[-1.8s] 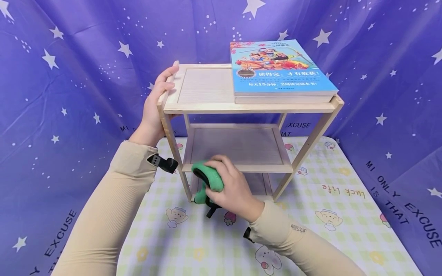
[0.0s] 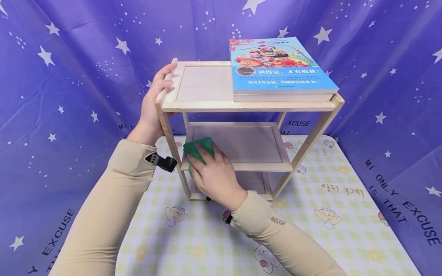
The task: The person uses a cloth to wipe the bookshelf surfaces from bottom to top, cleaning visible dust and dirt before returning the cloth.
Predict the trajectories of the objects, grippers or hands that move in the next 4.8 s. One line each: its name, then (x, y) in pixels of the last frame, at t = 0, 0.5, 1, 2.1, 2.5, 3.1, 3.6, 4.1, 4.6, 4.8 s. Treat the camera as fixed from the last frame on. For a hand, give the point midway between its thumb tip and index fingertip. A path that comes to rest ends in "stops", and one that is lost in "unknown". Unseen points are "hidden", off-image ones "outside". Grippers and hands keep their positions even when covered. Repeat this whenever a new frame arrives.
green cleaning cloth: (198, 150) (197, 148) (195, 146) (196, 147) (204, 148) (218, 150) (233, 150) (250, 151) (263, 150) (265, 150)
right hand: (194, 161) (194, 155) (194, 150) (196, 155) (204, 154) (219, 154) (235, 154) (252, 153) (267, 152) (270, 151)

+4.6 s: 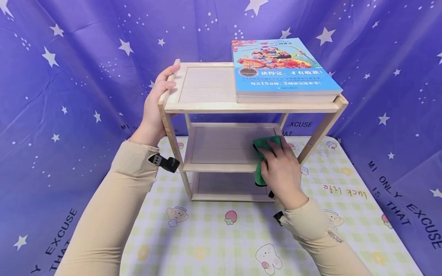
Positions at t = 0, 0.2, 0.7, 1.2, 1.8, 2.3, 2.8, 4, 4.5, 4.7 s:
green cleaning cloth: (265, 151) (267, 151) (267, 151) (256, 149) (237, 148) (225, 147) (216, 147) (201, 146) stops
right hand: (270, 154) (273, 152) (273, 151) (261, 152) (239, 153) (225, 154) (215, 155) (199, 155) stops

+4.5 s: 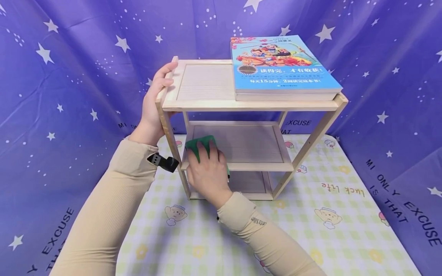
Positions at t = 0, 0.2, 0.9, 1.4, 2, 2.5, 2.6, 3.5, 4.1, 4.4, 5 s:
green cleaning cloth: (200, 147) (200, 147) (200, 149) (200, 149) (209, 150) (222, 150) (225, 150) (239, 150) (250, 151) (256, 151) (261, 151)
right hand: (196, 155) (196, 157) (199, 159) (202, 160) (212, 160) (225, 159) (229, 159) (244, 158) (256, 158) (262, 157) (263, 157)

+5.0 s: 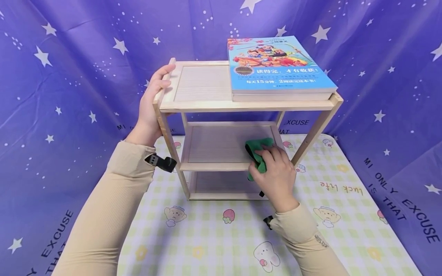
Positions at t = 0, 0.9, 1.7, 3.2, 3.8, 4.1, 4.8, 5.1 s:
green cleaning cloth: (259, 151) (261, 156) (264, 159) (343, 146) (347, 118) (340, 113) (332, 116) (328, 119)
right hand: (261, 157) (267, 159) (272, 161) (358, 153) (366, 108) (354, 95) (332, 96) (329, 102)

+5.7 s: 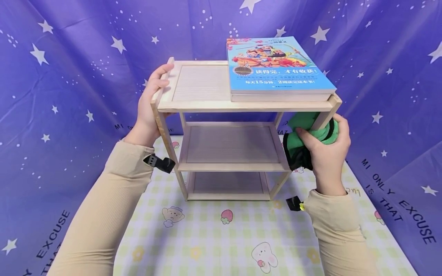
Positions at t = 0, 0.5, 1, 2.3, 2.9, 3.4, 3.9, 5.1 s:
green cleaning cloth: (312, 136) (302, 146) (295, 156) (293, 158) (293, 161) (294, 162) (299, 158) (325, 126)
right hand: (317, 119) (308, 134) (302, 145) (305, 148) (305, 149) (306, 150) (311, 144) (334, 107)

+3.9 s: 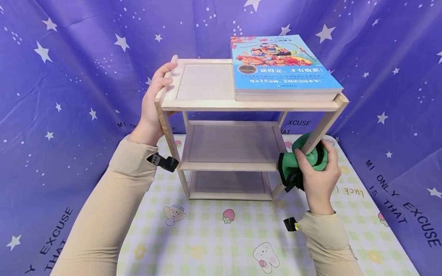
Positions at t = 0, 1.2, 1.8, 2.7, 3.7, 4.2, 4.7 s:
green cleaning cloth: (303, 158) (330, 126) (317, 139) (301, 156) (296, 165) (295, 168) (295, 169)
right hand: (315, 144) (340, 106) (325, 120) (309, 148) (305, 155) stops

